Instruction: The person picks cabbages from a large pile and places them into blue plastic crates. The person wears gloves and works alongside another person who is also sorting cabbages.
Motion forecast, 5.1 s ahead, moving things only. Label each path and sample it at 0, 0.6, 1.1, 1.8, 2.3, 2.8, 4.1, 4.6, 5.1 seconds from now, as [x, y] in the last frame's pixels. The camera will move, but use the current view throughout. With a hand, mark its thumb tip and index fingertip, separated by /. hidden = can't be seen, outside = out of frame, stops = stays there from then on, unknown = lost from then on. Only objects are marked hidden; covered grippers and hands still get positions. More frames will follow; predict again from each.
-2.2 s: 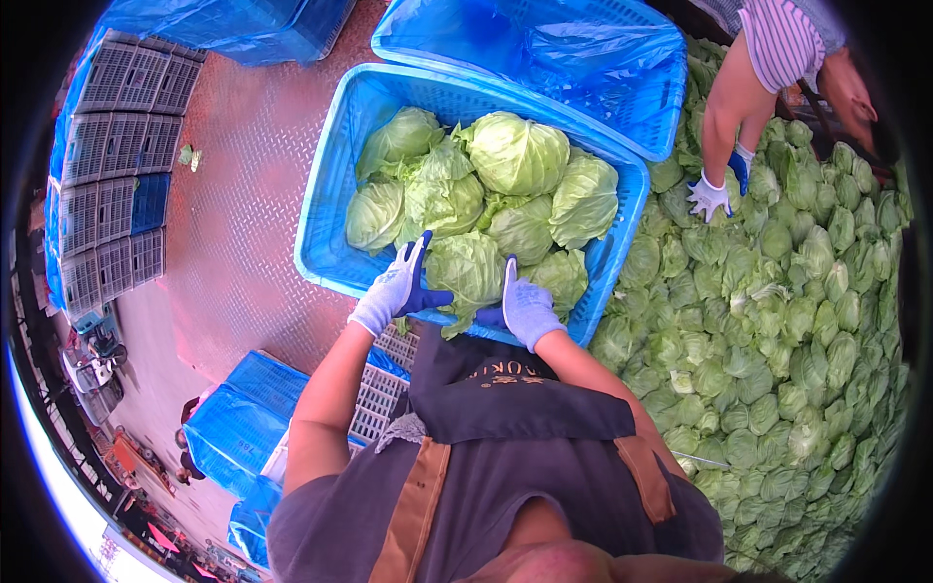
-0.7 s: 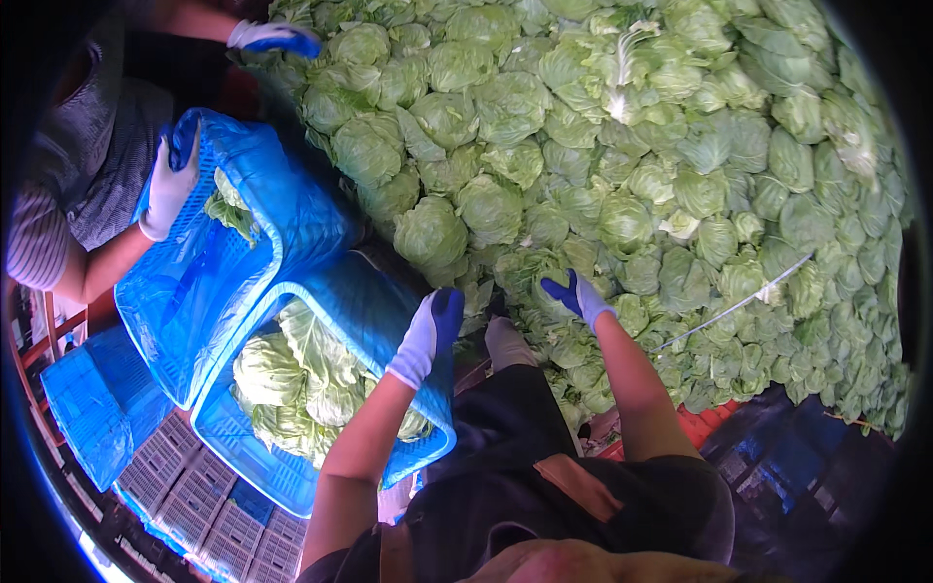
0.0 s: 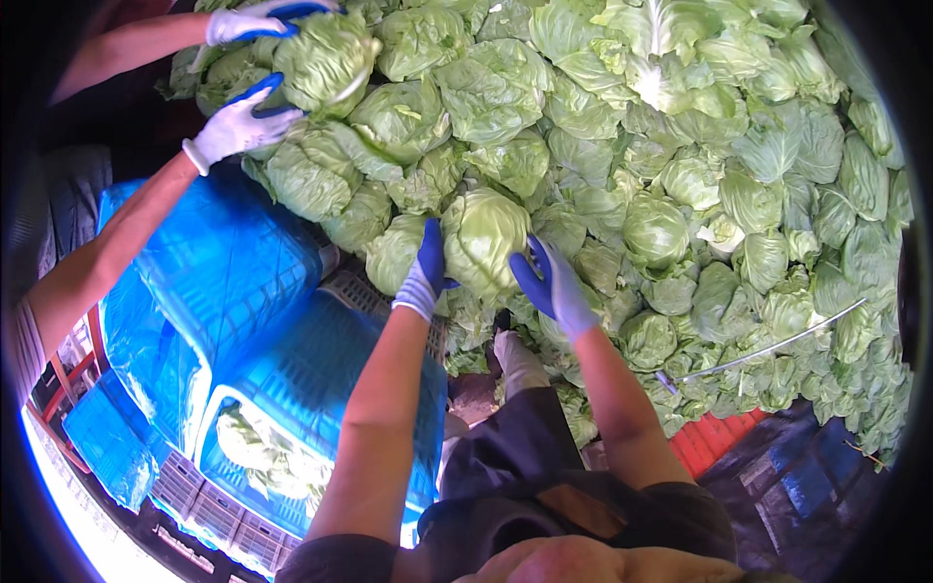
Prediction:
large green cabbage: [484, 238] [464, 476] [241, 557] [257, 414] [234, 451] stops
veined green cabbage: [551, 324] [551, 324] [551, 324] [551, 324] [551, 324] [551, 324] [293, 561] [312, 500] [316, 489]
left hand: [436, 213]/[454, 227] [460, 507]/[381, 393] [240, 545]/[227, 528] [244, 424]/[260, 404] [313, 501]/[322, 474] [505, 357]/[509, 343] [267, 536]/[271, 516] [291, 479]/[298, 462] [308, 478]/[309, 466]
right hand: [525, 249]/[533, 233] [583, 322]/[516, 315] [225, 484]/[200, 470] [265, 427]/[244, 421] [409, 322]/[423, 268] [596, 309]/[605, 311] [325, 525]/[316, 491] [337, 506]/[307, 485] [358, 493]/[331, 474]

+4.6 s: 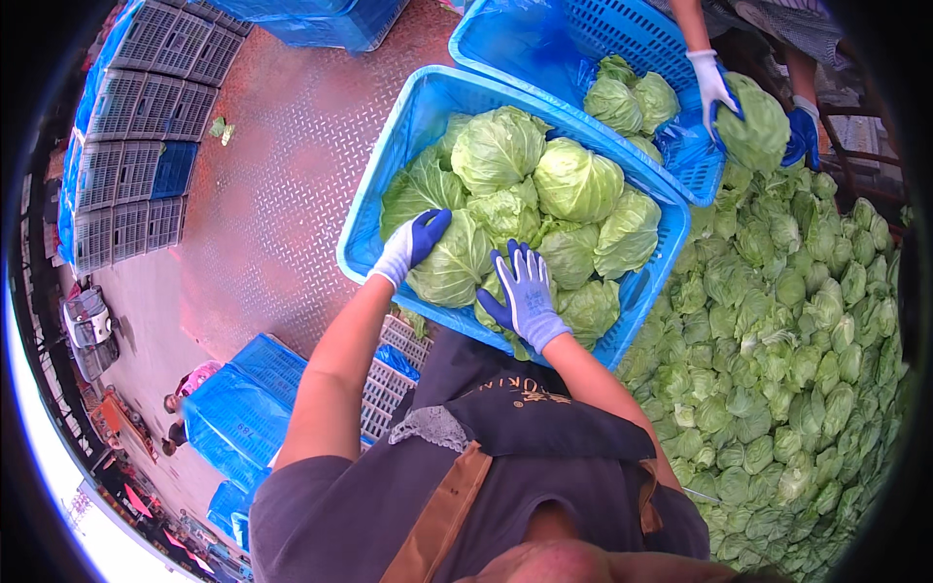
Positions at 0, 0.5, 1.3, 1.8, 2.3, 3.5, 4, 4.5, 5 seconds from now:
leafy green cabbage: [638, 262] [638, 262] [638, 262] [618, 260] [664, 288] [427, 162] [430, 180] stops
left hand: [445, 218]/[440, 214] [425, 232]/[428, 226] [542, 215]/[537, 188] [608, 212]/[603, 219] [672, 316]/[680, 289] [383, 191]/[387, 167] [422, 200]/[421, 178] [444, 160]/[440, 145] [426, 149]/[431, 130]
right hand: [483, 294]/[497, 252] [465, 303]/[471, 264] [646, 322]/[668, 317] [649, 263]/[639, 265] [665, 309]/[653, 288] [451, 172]/[461, 106] [421, 206]/[417, 154] [440, 216]/[441, 164] [454, 197]/[442, 167]

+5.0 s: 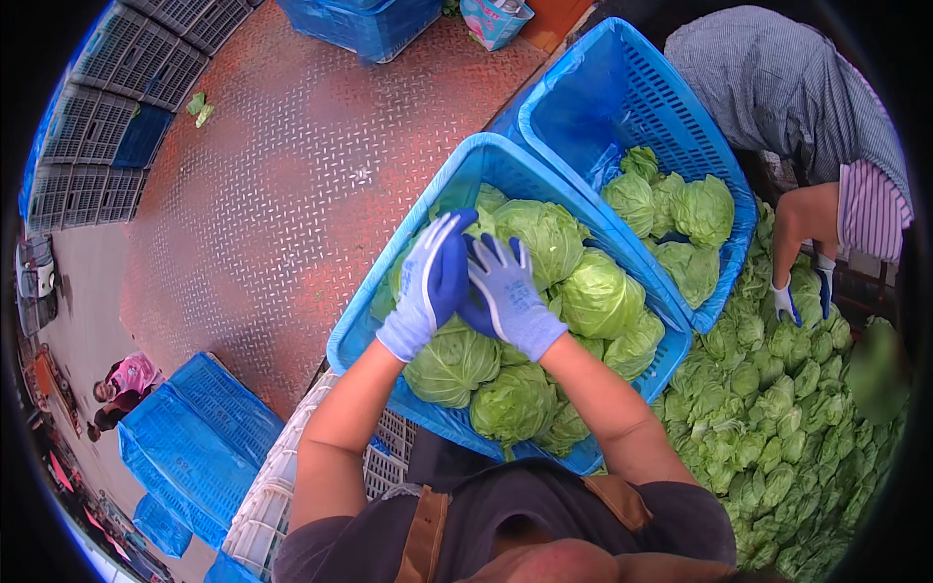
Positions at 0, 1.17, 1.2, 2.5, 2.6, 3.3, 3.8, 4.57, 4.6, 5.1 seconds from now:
round pale green cabbage: hidden hidden hidden [683, 397] [683, 397] [656, 377] [654, 380] [633, 426] [635, 425] [653, 363]
left hand: [460, 244]/[468, 217] [618, 344]/[636, 319] [634, 360]/[652, 340] [613, 335]/[614, 324] [614, 339]/[616, 327] [633, 351]/[637, 338] [634, 348]/[639, 336] [636, 345]/[649, 329] [637, 344]/[652, 329] [488, 251]/[478, 222]
right hand: [467, 293]/[460, 254] [626, 378]/[632, 367] [623, 380]/[625, 370] [680, 365]/[684, 367] [660, 382]/[655, 386] [645, 365]/[634, 387] [649, 370]/[637, 386] [632, 441]/[629, 418] [636, 442]/[631, 417] [703, 368]/[669, 328]

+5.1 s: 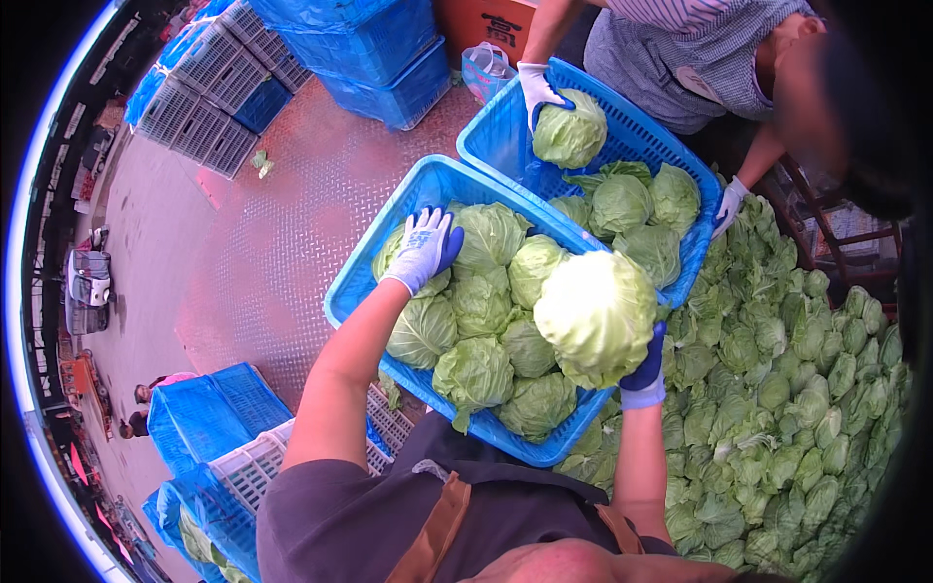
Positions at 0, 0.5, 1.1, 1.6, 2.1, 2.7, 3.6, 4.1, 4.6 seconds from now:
round pale green cabbage: [595, 316] [433, 197] [453, 208] [458, 215] [463, 205] [453, 208] stops
left hand: [452, 238]/[447, 221] [401, 258]/[392, 230] [460, 199]/[464, 187] [474, 211]/[479, 193] [467, 199]/[475, 180] [448, 265]/[449, 237] [442, 312]/[454, 293] [587, 340]/[571, 325] [558, 324]/[531, 307]
right hand: [659, 322]/[625, 296] [431, 229]/[454, 175] [435, 224]/[444, 200] [443, 235]/[447, 210] [449, 225]/[445, 204] [452, 222]/[450, 196] [439, 365]/[454, 336] [636, 454]/[641, 455] [696, 497]/[714, 517]

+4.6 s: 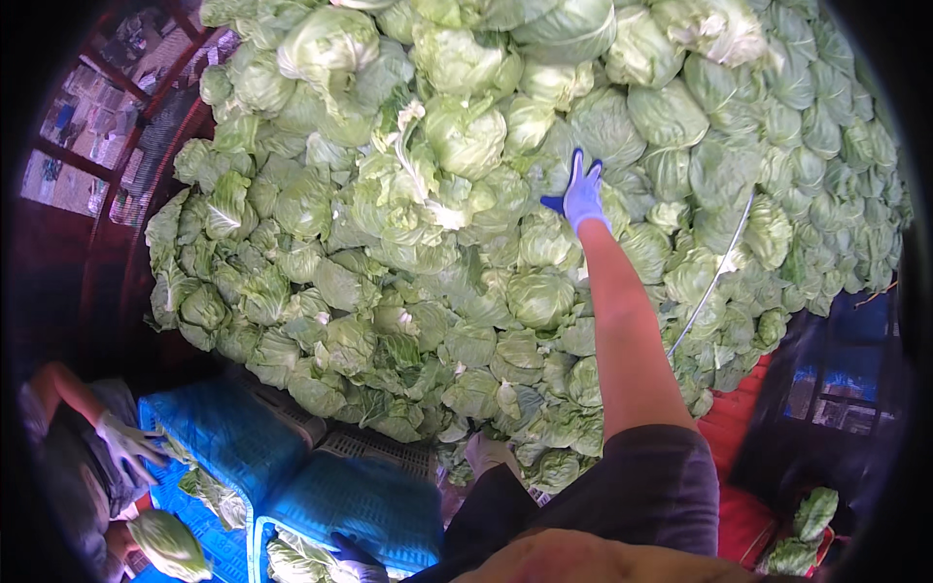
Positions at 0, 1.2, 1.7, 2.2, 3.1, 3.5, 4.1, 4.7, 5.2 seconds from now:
pale green cabbage: [590, 214] [443, 400] outside outside outside outside outside stops
blue plastic crate liner: [357, 503] [357, 503] [357, 503] [357, 503] [357, 503] [357, 503] [357, 503] [357, 503] [343, 544]
left hand: [333, 533]/[335, 534] [341, 509]/[358, 502] outside outside outside outside outside outside outside
right hand: [545, 200]/[579, 151] [481, 385]/[441, 395] outside outside outside outside outside/[377, 574] outside outside

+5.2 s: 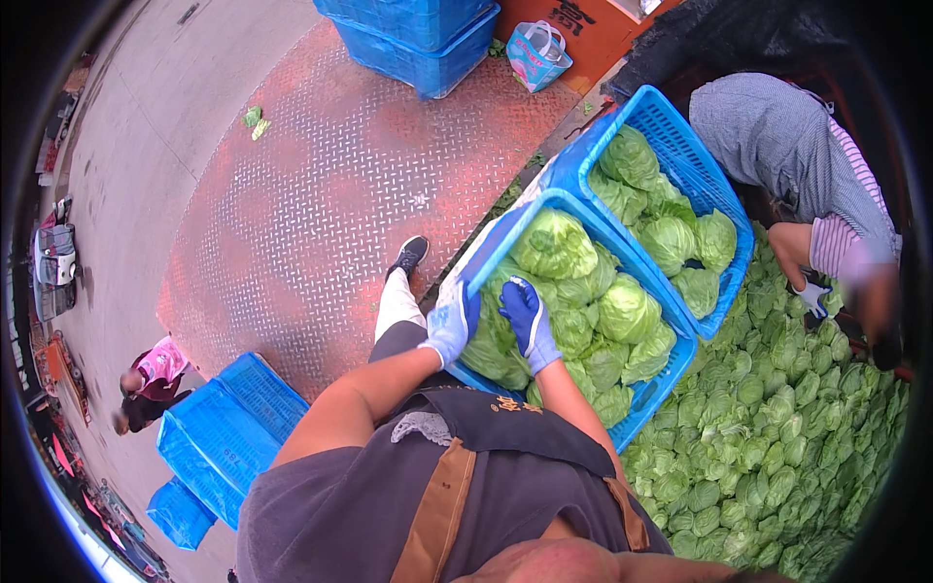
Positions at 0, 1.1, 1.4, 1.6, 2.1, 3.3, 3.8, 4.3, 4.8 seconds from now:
blue plastic crate liner: [488, 255] [492, 257] [491, 221] [486, 232] [499, 254] [446, 345] [544, 350] [562, 351] [534, 332]
left hand: [473, 300]/[462, 284] [489, 218]/[497, 234] [551, 143]/[562, 154] [535, 164]/[529, 170] [567, 210]/[568, 219] [434, 339]/[443, 342] [596, 267]/[590, 280] [575, 363]/[585, 356] [646, 377]/[642, 364]
right hand: [505, 291]/[505, 284] [496, 291]/[504, 284] [490, 286]/[499, 280] [490, 285]/[496, 280] [488, 285]/[492, 280] [481, 387]/[471, 376] [570, 463]/[564, 457] [589, 432]/[572, 418] [584, 413]/[576, 409]

